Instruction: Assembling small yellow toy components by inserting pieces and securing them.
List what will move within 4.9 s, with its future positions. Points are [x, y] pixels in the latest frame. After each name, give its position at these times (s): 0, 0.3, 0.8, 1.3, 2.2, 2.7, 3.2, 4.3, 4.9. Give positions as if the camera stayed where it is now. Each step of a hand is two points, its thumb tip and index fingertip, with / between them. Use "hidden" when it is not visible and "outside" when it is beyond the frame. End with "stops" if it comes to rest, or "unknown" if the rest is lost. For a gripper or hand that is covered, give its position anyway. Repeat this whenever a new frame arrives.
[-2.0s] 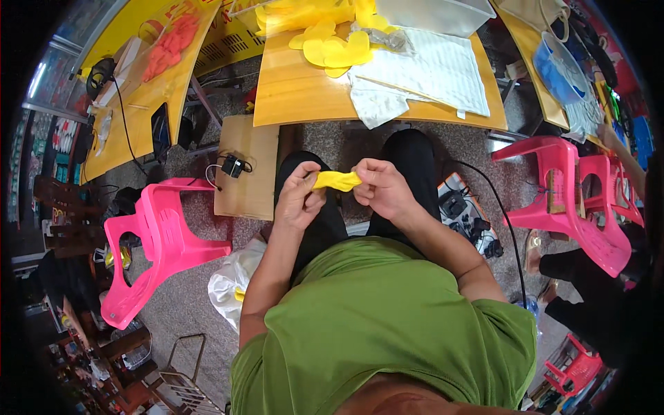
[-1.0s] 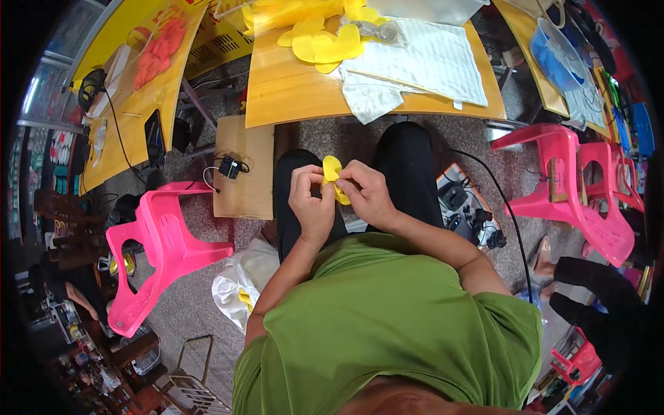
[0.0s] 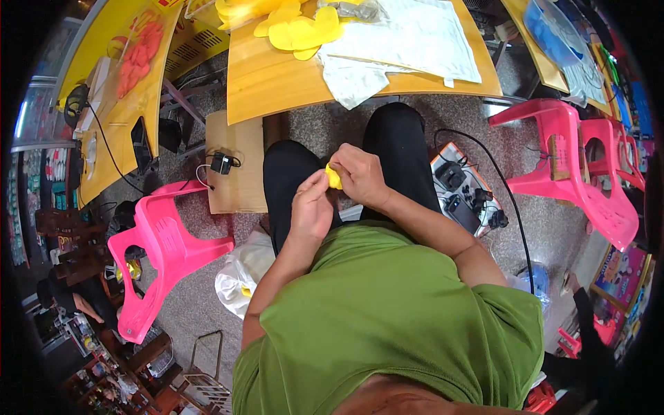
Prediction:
yellow fabric toy piece: [333, 177] [319, 167] [322, 165] [304, 173] [291, 180] [308, 189] [304, 179] [320, 142] [317, 164]
left hand: [322, 173]/[328, 167] [312, 165]/[324, 161] [301, 179]/[301, 179] [303, 175]/[301, 165] [270, 173]/[272, 174] [296, 179]/[294, 175] [293, 170]/[291, 172] [320, 167]/[319, 165] [312, 162]/[311, 149]
right hand: [332, 165]/[337, 164] [327, 167]/[331, 161] [341, 164]/[344, 165] [331, 187]/[333, 178] [336, 171]/[334, 174] [320, 187]/[320, 182] [319, 175]/[322, 171] [324, 148]/[322, 150] [328, 158]/[333, 167]

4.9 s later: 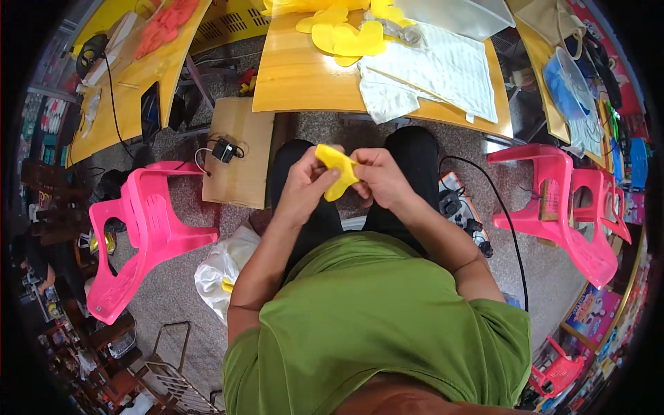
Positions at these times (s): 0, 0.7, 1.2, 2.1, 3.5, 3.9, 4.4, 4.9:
yellow fabric toy piece: [339, 171] [296, 154] [295, 147] [314, 178] [302, 198] [305, 202] [311, 195] [310, 191]
thin wooden stick: [411, 84] [405, 60] [344, 162] [341, 194] [329, 208] [332, 207] [338, 208] [339, 205]
left hand: [336, 168]/[335, 156] [282, 136]/[292, 135] [275, 136]/[283, 130] [290, 162]/[312, 150] [315, 177]/[313, 172] [320, 182]/[318, 177] [303, 177]/[313, 157] [295, 173]/[308, 158]
right hand: [350, 167]/[354, 177] [423, 83]/[425, 81] [379, 174]/[378, 173] [354, 199]/[351, 203] [341, 210]/[341, 208] [345, 210]/[345, 206] stops

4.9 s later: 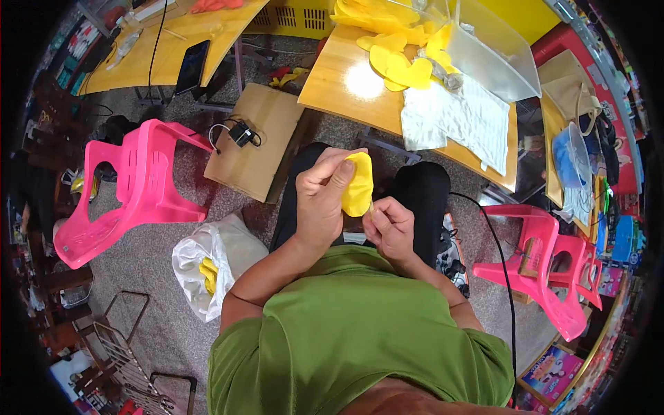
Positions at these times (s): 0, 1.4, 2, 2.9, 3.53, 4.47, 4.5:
yellow fabric toy piece: [358, 185] [355, 183] [372, 177] [369, 177] [375, 183] [356, 190] [357, 190]
thin wooden stick: [371, 207] [372, 211] [397, 192] [385, 197] [388, 206] [374, 205] [376, 203]
left hand: [353, 164]/[364, 156] [344, 159]/[356, 158] [372, 225]/[381, 193] [374, 167]/[375, 156] [373, 171]/[366, 172] [355, 181]/[351, 180] [356, 181]/[351, 180]
right hand: [374, 214]/[369, 216] [382, 217]/[371, 224] [404, 200]/[402, 201] [389, 203]/[388, 206] [388, 205]/[386, 206] [375, 213]/[374, 215] [377, 212]/[376, 213]

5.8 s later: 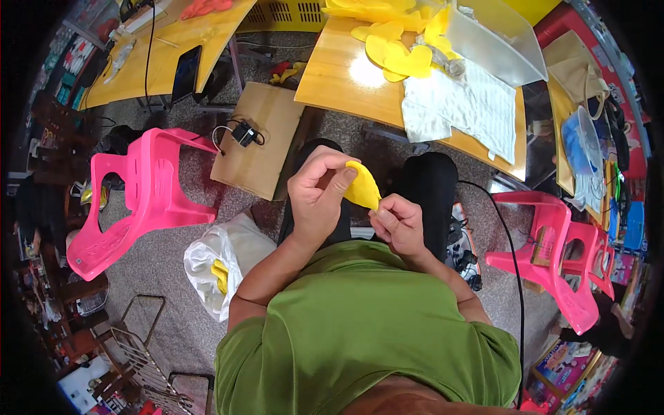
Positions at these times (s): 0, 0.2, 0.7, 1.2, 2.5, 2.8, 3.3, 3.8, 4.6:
yellow fabric toy piece: [362, 187] [359, 187] [362, 189] [363, 181] [355, 189] [353, 191] [350, 196] [370, 159] [375, 86]
thin wooden stick: [377, 210] [379, 212] [384, 211] [381, 209] [373, 200] [373, 199] [370, 206] [391, 173] [444, 103]
left hand: [352, 166]/[352, 167] [348, 169]/[347, 168] [352, 172]/[348, 171] [339, 168]/[341, 164] [373, 181]/[370, 174] [360, 167]/[360, 164] [364, 172]/[358, 175] [364, 155]/[363, 162] [370, 86]/[368, 82]
right hand: [378, 212]/[375, 216] [384, 215]/[378, 221] [389, 213]/[383, 219] [385, 215]/[380, 224] [375, 210]/[375, 211] [373, 211]/[374, 210] [371, 216]/[373, 215] [393, 183]/[393, 189] [460, 109]/[461, 103]

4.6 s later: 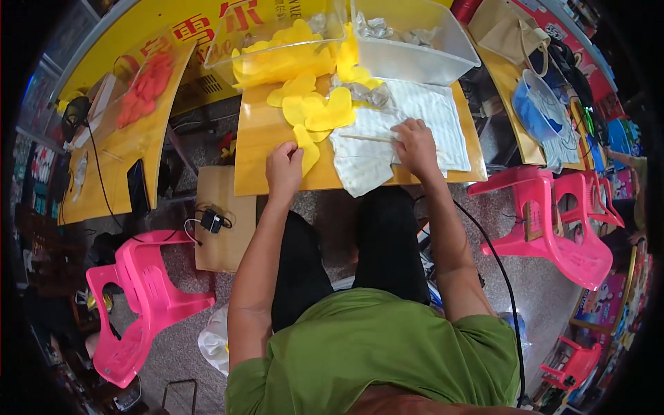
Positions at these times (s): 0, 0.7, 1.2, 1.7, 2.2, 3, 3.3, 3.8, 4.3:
yellow fabric toy piece: [306, 149] [306, 155] [306, 155] [306, 155] [306, 155] [287, 140] [311, 172] [320, 165] [329, 170]
gray fabric toy piece: [371, 94] [380, 111] [328, 213] [341, 240] [335, 258] [364, 193] [346, 188] [342, 198] [335, 200]
left hand: [301, 152]/[298, 148] [329, 150]/[316, 129] [322, 194]/[327, 188] [328, 273]/[324, 251] [334, 251]/[335, 248] [302, 153]/[296, 152] [310, 170]/[310, 171] [319, 178]/[316, 179] [326, 186]/[322, 184]
right hand: [397, 138]/[396, 131] [393, 90]/[386, 90] [352, 194]/[330, 201] [340, 231]/[327, 229] [342, 266]/[335, 266] [372, 181]/[362, 183] [354, 176]/[345, 176] [339, 189]/[333, 191] [336, 197]/[331, 192]

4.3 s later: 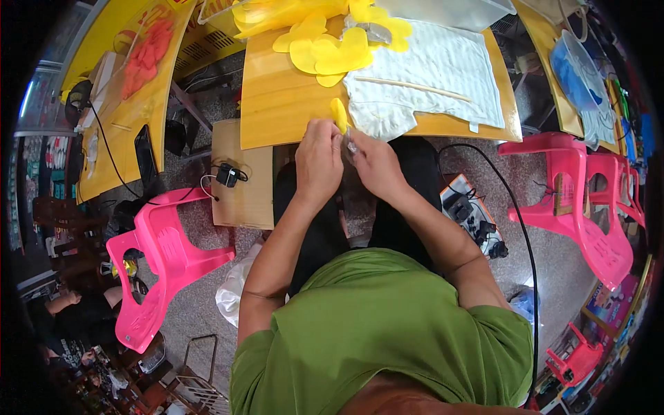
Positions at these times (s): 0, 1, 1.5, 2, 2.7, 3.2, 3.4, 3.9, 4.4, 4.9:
yellow fabric toy piece: [339, 117] [346, 186] [342, 199] [338, 209] [338, 212] [338, 214] [342, 215] [344, 221] [342, 222] [338, 224]
gray fabric toy piece: [351, 150] [369, 197] [364, 208] [359, 213] [354, 211] [344, 231] [347, 237] [349, 247] [350, 245] [354, 234]
left hand: [339, 135]/[334, 133] [348, 196]/[344, 195] [350, 212]/[348, 211] [346, 210]/[350, 213] [341, 209]/[348, 208] [334, 212]/[337, 211] [340, 217]/[339, 220] [346, 221]/[342, 222] [346, 224]/[348, 222] [339, 220]/[346, 212]
right hand: [351, 148]/[346, 142] [364, 187]/[361, 180] [353, 207]/[356, 208] [354, 207]/[353, 198] [352, 216]/[351, 205] [353, 213]/[357, 207] [355, 214]/[358, 211] [351, 230]/[355, 230] [352, 232]/[354, 230] [354, 231]/[349, 213]

